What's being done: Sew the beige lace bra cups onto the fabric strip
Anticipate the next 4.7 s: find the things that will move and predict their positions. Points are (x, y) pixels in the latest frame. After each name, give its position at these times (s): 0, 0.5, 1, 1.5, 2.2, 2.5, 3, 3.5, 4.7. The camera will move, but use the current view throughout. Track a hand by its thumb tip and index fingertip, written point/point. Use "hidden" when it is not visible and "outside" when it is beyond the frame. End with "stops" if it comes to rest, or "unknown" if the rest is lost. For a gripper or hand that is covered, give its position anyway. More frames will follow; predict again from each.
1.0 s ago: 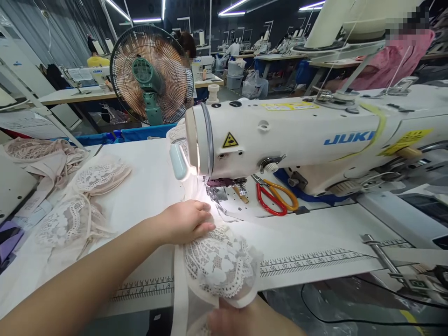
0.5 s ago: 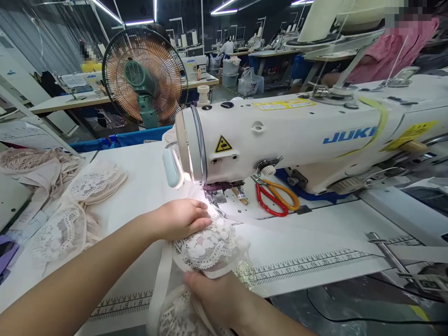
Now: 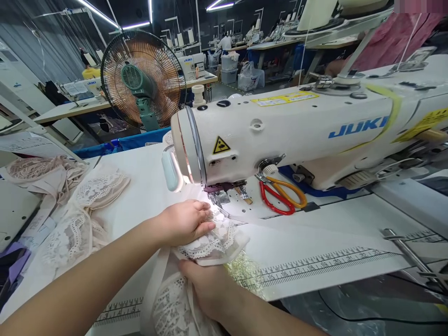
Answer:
beige lace bra: (193, 261) (194, 253) (190, 257) (177, 269) (177, 268) (179, 257) (177, 241) (176, 237) (191, 234)
left hand: (213, 226)/(212, 216) (213, 222)/(210, 207) (213, 230)/(207, 209) (192, 241)/(210, 233) (212, 253)/(223, 237) (207, 234)/(218, 226) (203, 215)/(211, 210) (200, 207)/(205, 202) (193, 221)/(199, 212)
right hand: (180, 259)/(171, 249) (178, 259)/(176, 230) (179, 257)/(173, 238) (241, 237)/(224, 225) (236, 239)/(224, 239) (237, 237)/(226, 240) (236, 236)/(226, 241) (237, 236)/(227, 241) (221, 244)/(214, 231)

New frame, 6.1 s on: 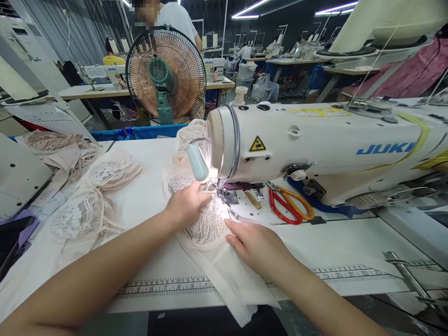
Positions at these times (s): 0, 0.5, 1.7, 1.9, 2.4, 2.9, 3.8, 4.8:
beige lace bra: (203, 219) (203, 210) (206, 200) (206, 197) (204, 195) (203, 190) (198, 181) (188, 151)
left hand: (200, 204)/(209, 199) (196, 242)/(201, 197) (192, 200)/(197, 176) (193, 194)/(196, 175) (226, 267)/(229, 240) (220, 250)/(226, 230) (215, 223)/(219, 224) (213, 212)/(218, 208)
right hand: (232, 234)/(225, 223) (236, 235)/(225, 224) (235, 233)/(227, 220) (241, 241)/(231, 229) (255, 264)/(244, 265) (249, 251)/(242, 254) (237, 230)/(226, 219) (234, 229)/(226, 216)

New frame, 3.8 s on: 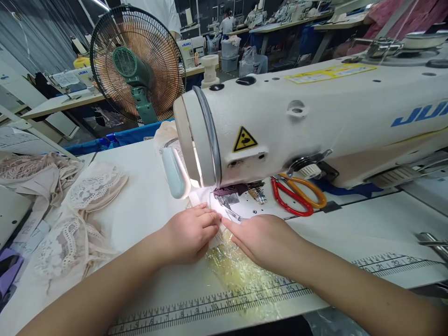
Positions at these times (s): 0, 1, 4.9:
beige lace bra: (188, 187) (170, 154) hidden
left hand: (212, 235)/(219, 233) (210, 220)/(216, 213) unknown

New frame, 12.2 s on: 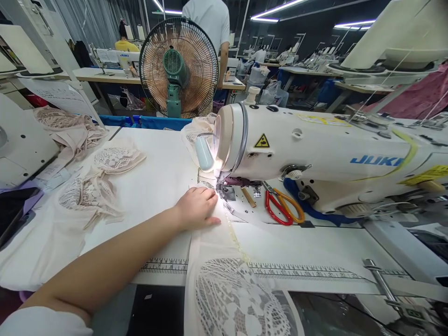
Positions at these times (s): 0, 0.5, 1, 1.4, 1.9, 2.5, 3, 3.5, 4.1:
beige lace bra: (227, 299) (226, 286) (216, 275) (213, 258) (206, 248) (202, 238) (199, 230) (182, 230) (182, 249)
left hand: (219, 221)/(218, 200) (218, 217)/(216, 203) (226, 230)/(218, 221) (224, 220)/(216, 218) (222, 221)/(217, 215) (221, 218)/(217, 205) (219, 217)/(214, 195) (201, 215)/(215, 210) (211, 240)/(217, 233)

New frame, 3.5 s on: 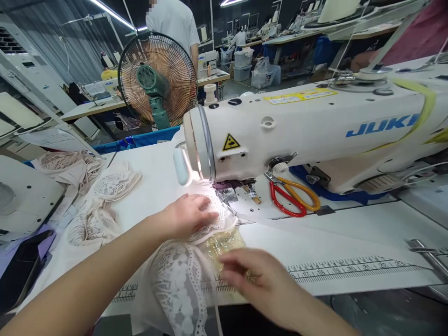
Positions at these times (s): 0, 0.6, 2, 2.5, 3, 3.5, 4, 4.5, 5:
beige lace bra: (186, 247) (189, 269) (183, 235) (182, 226) (181, 227) (181, 227) (181, 232) (198, 226) (203, 229)
left hand: (203, 227)/(217, 218) (216, 253)/(222, 243) (208, 205)/(217, 206) (205, 198)/(215, 200) (204, 198)/(212, 197) (204, 198)/(212, 196) (201, 219)/(204, 221) (203, 204)/(200, 208) (206, 219)/(208, 213)
right hand: (225, 265)/(211, 257) (239, 235)/(233, 240) (225, 232)/(219, 222) (225, 232)/(218, 219) (225, 233)/(218, 219) (225, 233)/(218, 219) (235, 247)/(228, 235) (220, 250)/(215, 254) (231, 236)/(223, 224)

